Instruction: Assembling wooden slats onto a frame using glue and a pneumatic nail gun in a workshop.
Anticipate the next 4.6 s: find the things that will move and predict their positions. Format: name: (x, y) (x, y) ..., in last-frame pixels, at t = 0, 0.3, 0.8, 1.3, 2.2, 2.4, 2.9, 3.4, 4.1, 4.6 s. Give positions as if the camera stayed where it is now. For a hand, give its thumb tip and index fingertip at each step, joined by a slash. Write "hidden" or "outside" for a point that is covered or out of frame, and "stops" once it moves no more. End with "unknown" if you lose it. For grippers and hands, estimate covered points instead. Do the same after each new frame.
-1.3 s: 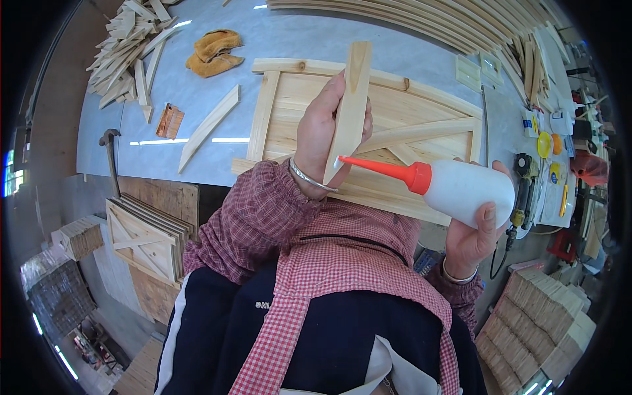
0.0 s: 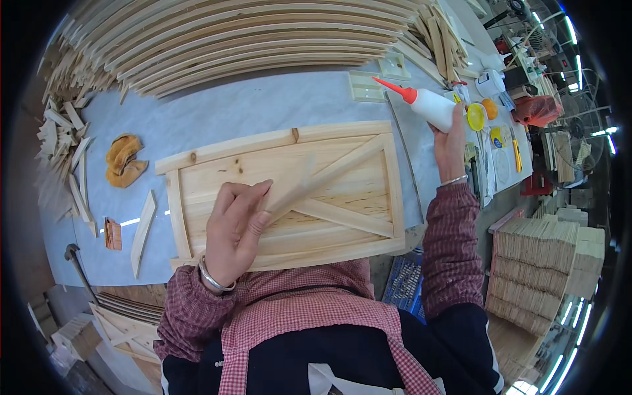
short wooden slat with angled ends: (283, 193) (253, 192) (233, 182) (244, 179) (235, 179) (230, 176) (229, 176) (233, 178) (226, 175) (224, 175)
left hand: (268, 213)/(268, 184) (258, 205)/(266, 181) (238, 190)/(251, 167) (234, 193)/(250, 171) (199, 183)/(196, 161) (180, 193)/(171, 178) (182, 198)/(172, 184) (181, 197)/(170, 182) (185, 198)/(171, 182) (186, 199)/(171, 181)
right hand: (461, 103)/(447, 98) (444, 99)/(442, 97) (426, 138)/(429, 124) (342, 187)/(338, 172) (271, 195)/(278, 183) (272, 194)/(279, 184) (270, 194)/(278, 187) (300, 189)/(294, 171) (260, 194)/(260, 178) (262, 188)/(260, 176)

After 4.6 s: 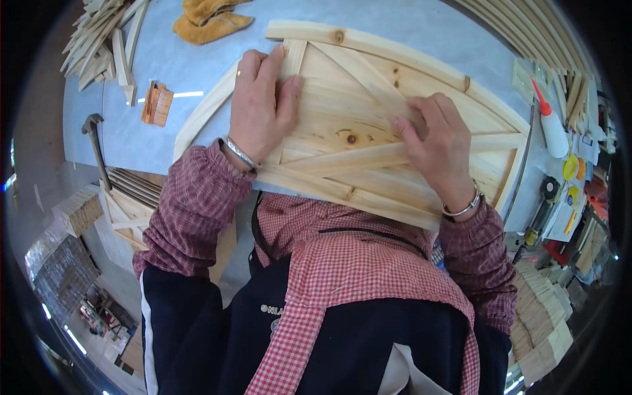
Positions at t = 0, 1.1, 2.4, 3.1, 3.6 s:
short wooden slat with angled ends: (365, 77) (383, 89) (392, 95) (378, 86) (365, 73)
left hand: (294, 84)/(283, 53) (420, 157)/(429, 123) (414, 153)/(431, 128) (418, 155)/(431, 129) (426, 162)/(432, 135)
right hand: (407, 117)/(414, 104) (495, 223)/(501, 211) (478, 217)/(486, 210) (479, 219)/(489, 213) (484, 216)/(494, 208)

